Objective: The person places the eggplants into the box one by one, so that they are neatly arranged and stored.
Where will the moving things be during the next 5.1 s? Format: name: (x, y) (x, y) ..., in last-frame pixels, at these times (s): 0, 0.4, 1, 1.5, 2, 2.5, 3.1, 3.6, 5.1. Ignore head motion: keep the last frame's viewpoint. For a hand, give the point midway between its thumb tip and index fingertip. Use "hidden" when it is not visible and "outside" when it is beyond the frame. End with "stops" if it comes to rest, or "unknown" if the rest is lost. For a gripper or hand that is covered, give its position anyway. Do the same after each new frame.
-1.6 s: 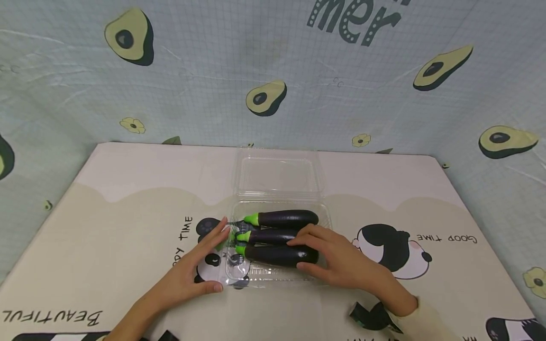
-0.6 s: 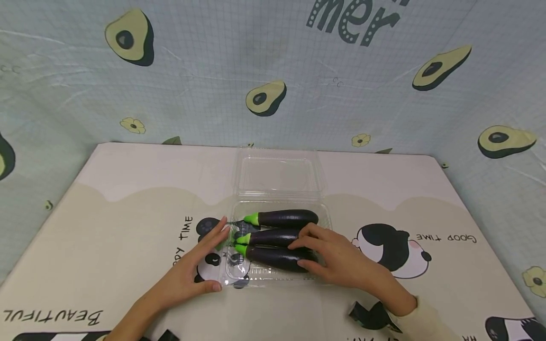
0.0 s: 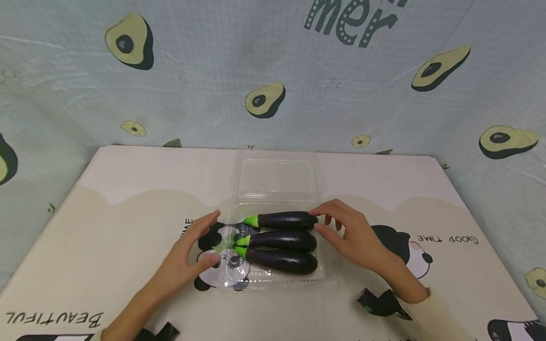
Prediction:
left hand: (216, 235) (215, 208) (216, 175) (223, 177) (219, 174) (216, 168) (216, 164) (213, 172) (220, 179)
right hand: (309, 221) (324, 199) (327, 184) (325, 182) (325, 182) (331, 179) (334, 179) (335, 181) (341, 186)

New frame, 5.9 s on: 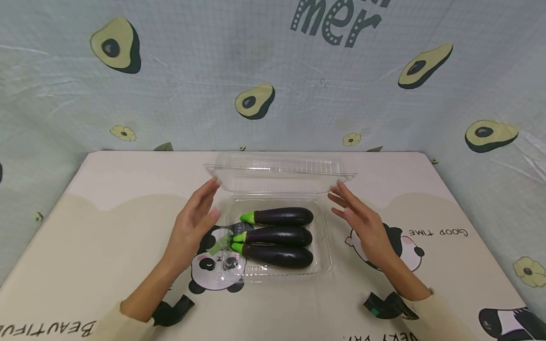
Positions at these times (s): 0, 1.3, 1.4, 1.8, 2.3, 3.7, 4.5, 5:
clear plastic box with hinged lid: (276, 223) (276, 233) stops
left hand: (213, 196) (203, 227) (203, 229) (204, 234) (210, 238) (219, 255) stops
right hand: (338, 197) (341, 224) (341, 226) (337, 234) (335, 241) (329, 249) (328, 252) (328, 253)

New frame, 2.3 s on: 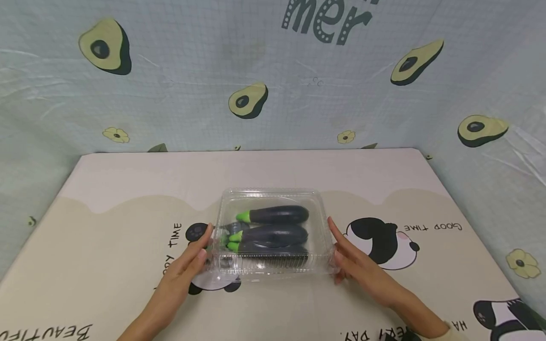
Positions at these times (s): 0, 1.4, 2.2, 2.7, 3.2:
left hand: (205, 238) (215, 255) stops
right hand: (330, 238) (325, 246) (324, 250) stops

